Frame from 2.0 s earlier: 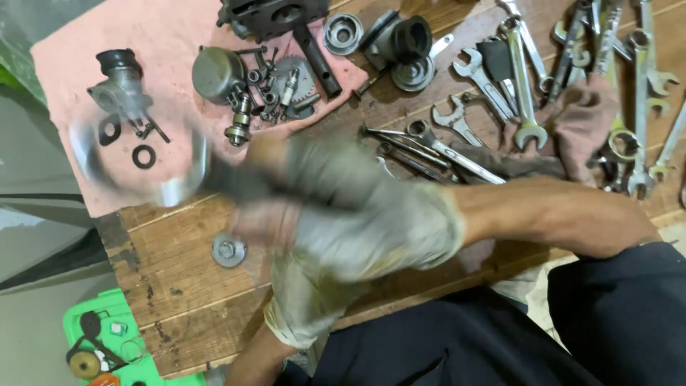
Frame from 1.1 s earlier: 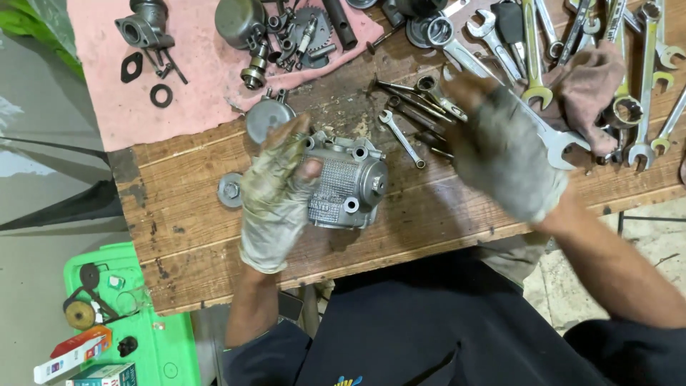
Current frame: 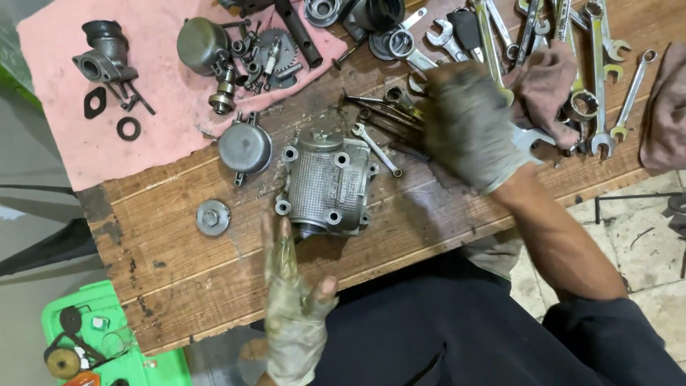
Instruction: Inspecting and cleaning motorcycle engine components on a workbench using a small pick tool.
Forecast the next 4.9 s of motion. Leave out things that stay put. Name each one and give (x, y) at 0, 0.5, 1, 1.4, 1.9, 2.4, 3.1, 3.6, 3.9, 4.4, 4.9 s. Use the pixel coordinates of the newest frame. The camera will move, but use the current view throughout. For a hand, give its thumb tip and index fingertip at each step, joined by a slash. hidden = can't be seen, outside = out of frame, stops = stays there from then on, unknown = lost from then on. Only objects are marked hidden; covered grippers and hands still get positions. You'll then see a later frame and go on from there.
large silver combination wrench: (467, 96) (475, 82) (473, 62) (479, 68) stops
textured silver cylinder head: (327, 188) (337, 186) (331, 184) (326, 167) (313, 173) stops
round metal valve cap: (212, 218) (212, 218) (212, 218) (212, 218) (212, 218) (212, 218) (212, 218) (208, 212) (215, 213) (203, 225) (191, 235)
left hand: (302, 248)/(276, 221) (350, 229)/(351, 165) (356, 221)/(338, 159) (364, 170)/(301, 138) (279, 213)/(240, 185) (241, 231)/(205, 218) (236, 212)/(191, 207) (227, 211)/(186, 206) (229, 210)/(197, 211) (213, 227)/(181, 217) (209, 238)/(174, 228)
right hand: (421, 103)/(415, 74) (455, 93)/(477, 86) (489, 68)/(489, 29) (396, 186)/(388, 147) (384, 217)/(385, 188) (383, 217)/(375, 201) (385, 216)/(377, 207) (377, 228)/(367, 217) (376, 239)/(367, 227) (383, 237)/(372, 225) (384, 235)/(373, 225)

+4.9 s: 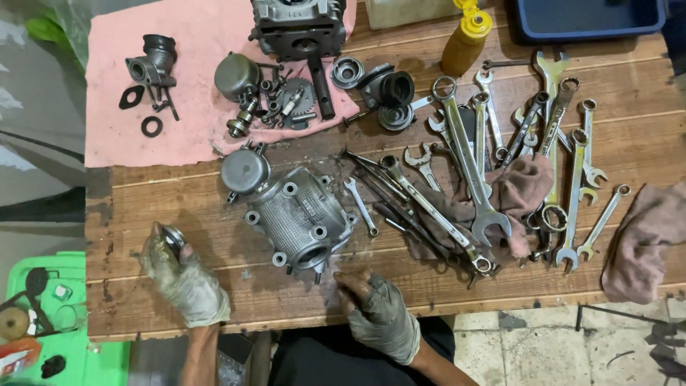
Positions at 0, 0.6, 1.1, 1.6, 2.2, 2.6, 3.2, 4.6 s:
textured silver cylinder head: (300, 218) (300, 218) (300, 218) (300, 218) (300, 218) (309, 220) (293, 233) (289, 234)
round metal valve cap: (170, 240) (284, 261) (287, 271) (268, 289) (352, 303) (360, 294) (360, 278) (316, 224)
left hand: (186, 246)/(158, 228) (262, 287)/(311, 237) (277, 290)/(298, 225) (285, 317)/(273, 250) (353, 328)/(342, 286) (295, 287)/(316, 194) (323, 282)/(270, 202) (296, 208)/(295, 181)
right hand: (345, 289)/(337, 277) (340, 290)/(333, 278) (345, 292)/(335, 280) (347, 292)/(343, 276) (359, 315)/(364, 268) (394, 288)/(365, 270) (388, 276)/(370, 267) (319, 249)/(317, 208)

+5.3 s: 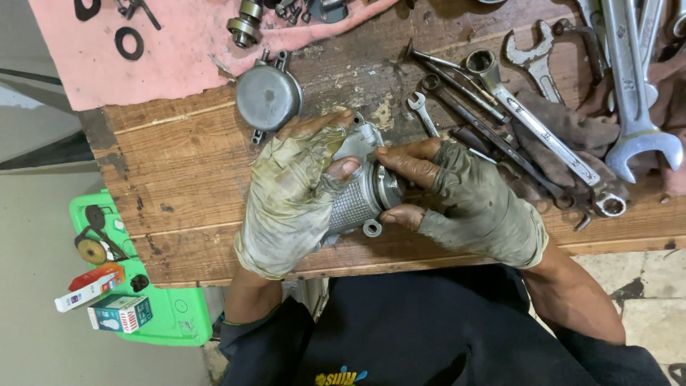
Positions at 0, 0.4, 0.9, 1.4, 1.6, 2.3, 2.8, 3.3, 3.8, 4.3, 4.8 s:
textured silver cylinder head: (343, 188) (339, 191) (332, 200) (329, 206) (331, 205) (332, 202) stops
round metal valve cap: (388, 186) (388, 186) (406, 182) (393, 185) (390, 188) (386, 190) (382, 190) (384, 185) (383, 184) (379, 195) (382, 188)
left hand: (355, 162)/(348, 119) (351, 157)/(347, 128) (356, 158)/(343, 127) (356, 160)/(344, 138) (356, 160)/(344, 140) (353, 163)/(342, 132) (360, 163)/(341, 122) stops
right hand: (384, 214)/(383, 155) (395, 217)/(379, 152) (409, 203)/(398, 153) (404, 202)/(383, 155) (400, 206)/(380, 159) (391, 206)/(374, 161) (382, 225)/(372, 161) (384, 206)/(377, 158) (375, 208)/(381, 142) (377, 210)/(354, 177) (381, 210)/(367, 151)

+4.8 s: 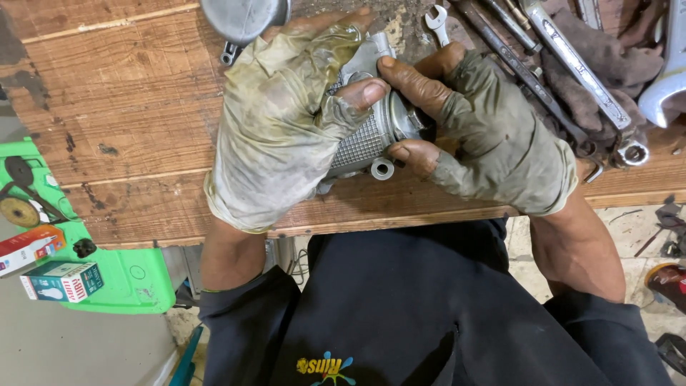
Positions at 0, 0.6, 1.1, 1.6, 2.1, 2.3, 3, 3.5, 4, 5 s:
round metal valve cap: (406, 116) (460, 109) (429, 111) (410, 124) (411, 123) (410, 123) (410, 117) (408, 113) (407, 107) (422, 122)
left hand: (385, 80)/(365, 15) (389, 89)/(374, 21) (384, 83)/(370, 28) (386, 86)/(372, 26) (383, 86)/(375, 28) (385, 87)/(375, 24) (387, 88)/(373, 23) (388, 89)/(374, 21) (384, 85)/(370, 20) (385, 87)/(368, 22)
right hand: (401, 146)/(392, 64) (512, 109)/(448, 54) (433, 132)/(426, 64) (419, 175)/(405, 81) (416, 155)/(408, 77) (407, 150)/(407, 73) (402, 153)/(405, 68) (404, 151)/(402, 62) (391, 146)/(393, 54) (422, 146)/(408, 87)

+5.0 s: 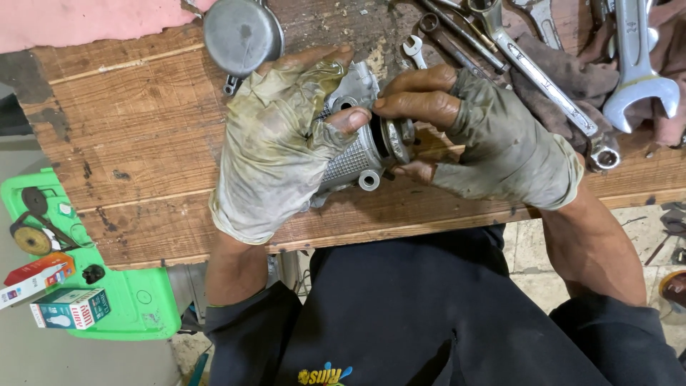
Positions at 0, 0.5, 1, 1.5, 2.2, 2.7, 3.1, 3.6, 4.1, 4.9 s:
right hand: (400, 159)/(382, 108) (395, 161)/(382, 102) (398, 166)/(386, 103) (408, 147)/(375, 106) (383, 159)/(366, 95) (380, 174)/(366, 97) (379, 168)/(363, 98) (381, 163)/(369, 98) (380, 173)/(373, 100) (387, 178)/(371, 101)

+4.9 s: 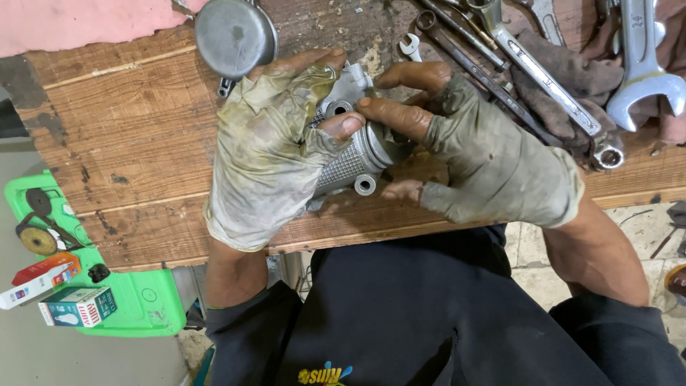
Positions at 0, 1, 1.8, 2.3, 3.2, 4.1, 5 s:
right hand: (386, 180)/(367, 103) (399, 154)/(377, 110) (394, 155)/(372, 102) (394, 157)/(376, 99) (387, 173)/(376, 101) (394, 178)/(385, 93) (392, 179)/(382, 97)

